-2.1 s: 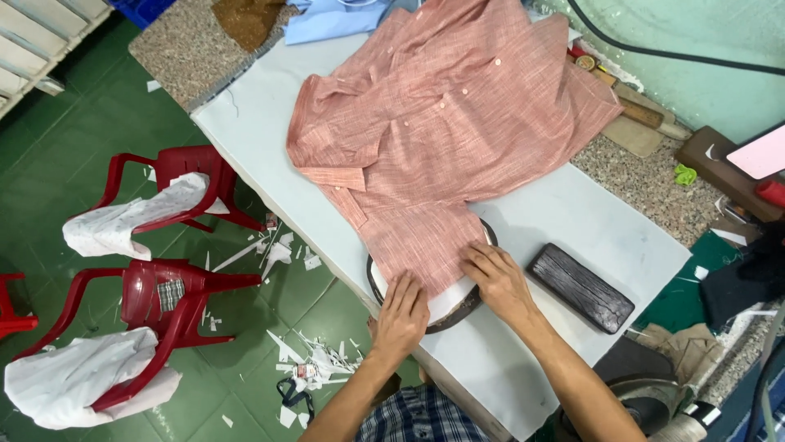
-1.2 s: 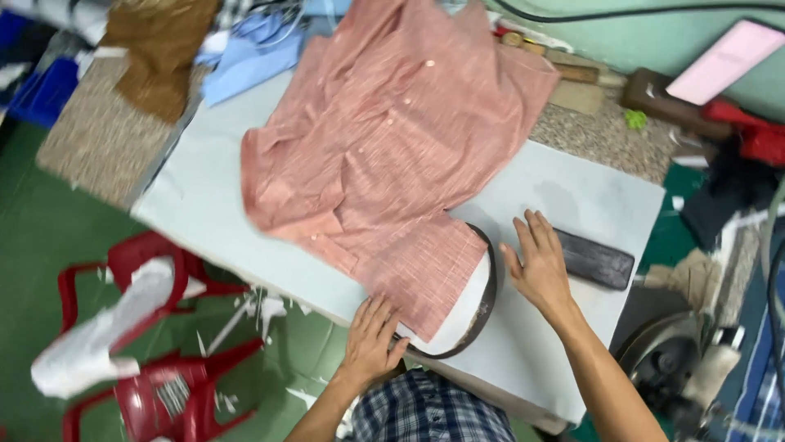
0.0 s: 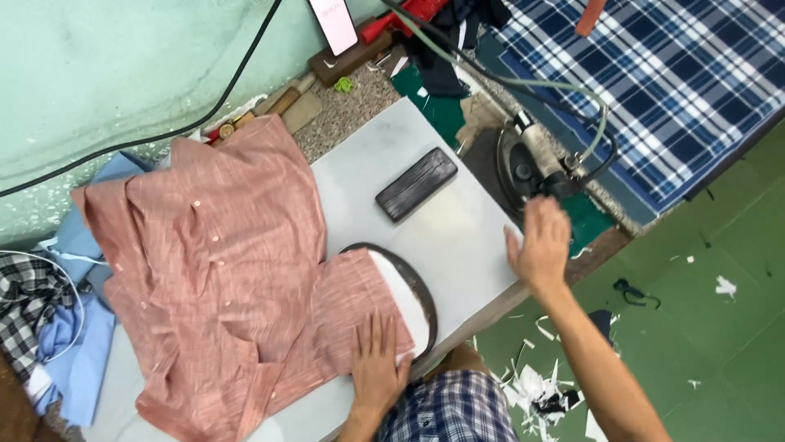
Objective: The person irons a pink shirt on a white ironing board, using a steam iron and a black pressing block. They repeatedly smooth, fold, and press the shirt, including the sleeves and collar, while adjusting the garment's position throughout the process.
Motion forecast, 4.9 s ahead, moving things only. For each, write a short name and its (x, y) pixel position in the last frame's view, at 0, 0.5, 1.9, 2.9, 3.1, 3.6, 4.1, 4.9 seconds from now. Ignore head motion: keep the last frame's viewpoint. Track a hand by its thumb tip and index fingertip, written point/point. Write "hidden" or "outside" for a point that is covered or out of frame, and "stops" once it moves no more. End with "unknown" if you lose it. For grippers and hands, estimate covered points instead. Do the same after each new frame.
steam iron: (530, 169) (523, 169) (373, 281) (366, 261) (359, 258) (374, 297) (391, 381) (336, 268)
black pressing block: (416, 184) (416, 184) (416, 184) (303, 338) (274, 378) (278, 435) outside (387, 340)
left hand: (410, 353)/(391, 317) (418, 362)/(396, 329) (387, 213)/(402, 194) unknown
right hand: (505, 232)/(527, 207) (520, 141)/(532, 129) (347, 272)/(371, 274) (332, 237)/(352, 238) (316, 235)/(344, 233) (338, 264)/(367, 264) (366, 369)/(389, 360) (295, 272)/(314, 252)

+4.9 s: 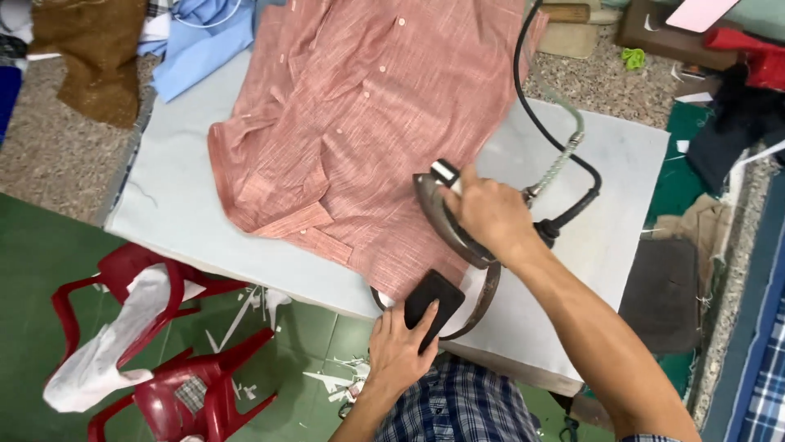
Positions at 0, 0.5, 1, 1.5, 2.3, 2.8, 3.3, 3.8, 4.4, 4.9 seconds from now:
pink short-sleeved shirt: (374, 123) (374, 123) (374, 123) (374, 123) (374, 123) (374, 123) (374, 123) (359, 127) (365, 135) (372, 132)
steam iron: (469, 221) (559, 297) (588, 308) (561, 314) (560, 276) (570, 282) stops
black pressing block: (429, 307) (477, 225) (548, 150) stops
left hand: (436, 335)/(436, 302) (498, 249)/(498, 217) (548, 191)/(563, 163) (382, 275)/(370, 242) (439, 343)/(439, 296) (410, 355)/(408, 330) (424, 360)/(422, 323) (425, 362)/(420, 313) (426, 368)/(421, 328) (411, 321)/(403, 276)
right hand: (439, 188)/(466, 187) (570, 275)/(582, 280) (589, 295)/(606, 296) (560, 294)/(585, 305) (559, 252)/(584, 262) (562, 316)/(559, 283) (468, 218)/(472, 213) (465, 212)/(475, 202) (485, 245)/(498, 223) (449, 266)/(461, 234)

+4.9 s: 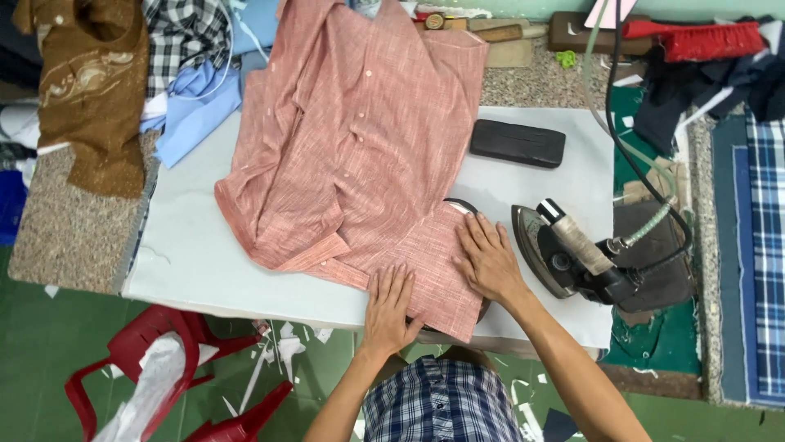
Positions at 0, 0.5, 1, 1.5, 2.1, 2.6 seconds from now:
steam iron: (564, 253) (564, 253) (566, 246) (448, 241) (463, 216) (474, 212)
black pressing block: (516, 144) (516, 144) (459, 160) (433, 322) (434, 323) (421, 289)
left hand: (430, 313)/(414, 273) (506, 167)/(526, 138) (475, 183)/(471, 144) (447, 339)/(432, 310) (450, 342)/(430, 311) (441, 306)/(419, 276)
right hand: (455, 257)/(458, 227) (579, 287)/(601, 246) (560, 232)/(560, 209) (427, 257)/(439, 236) (457, 230)/(449, 208) (467, 219)/(461, 192)

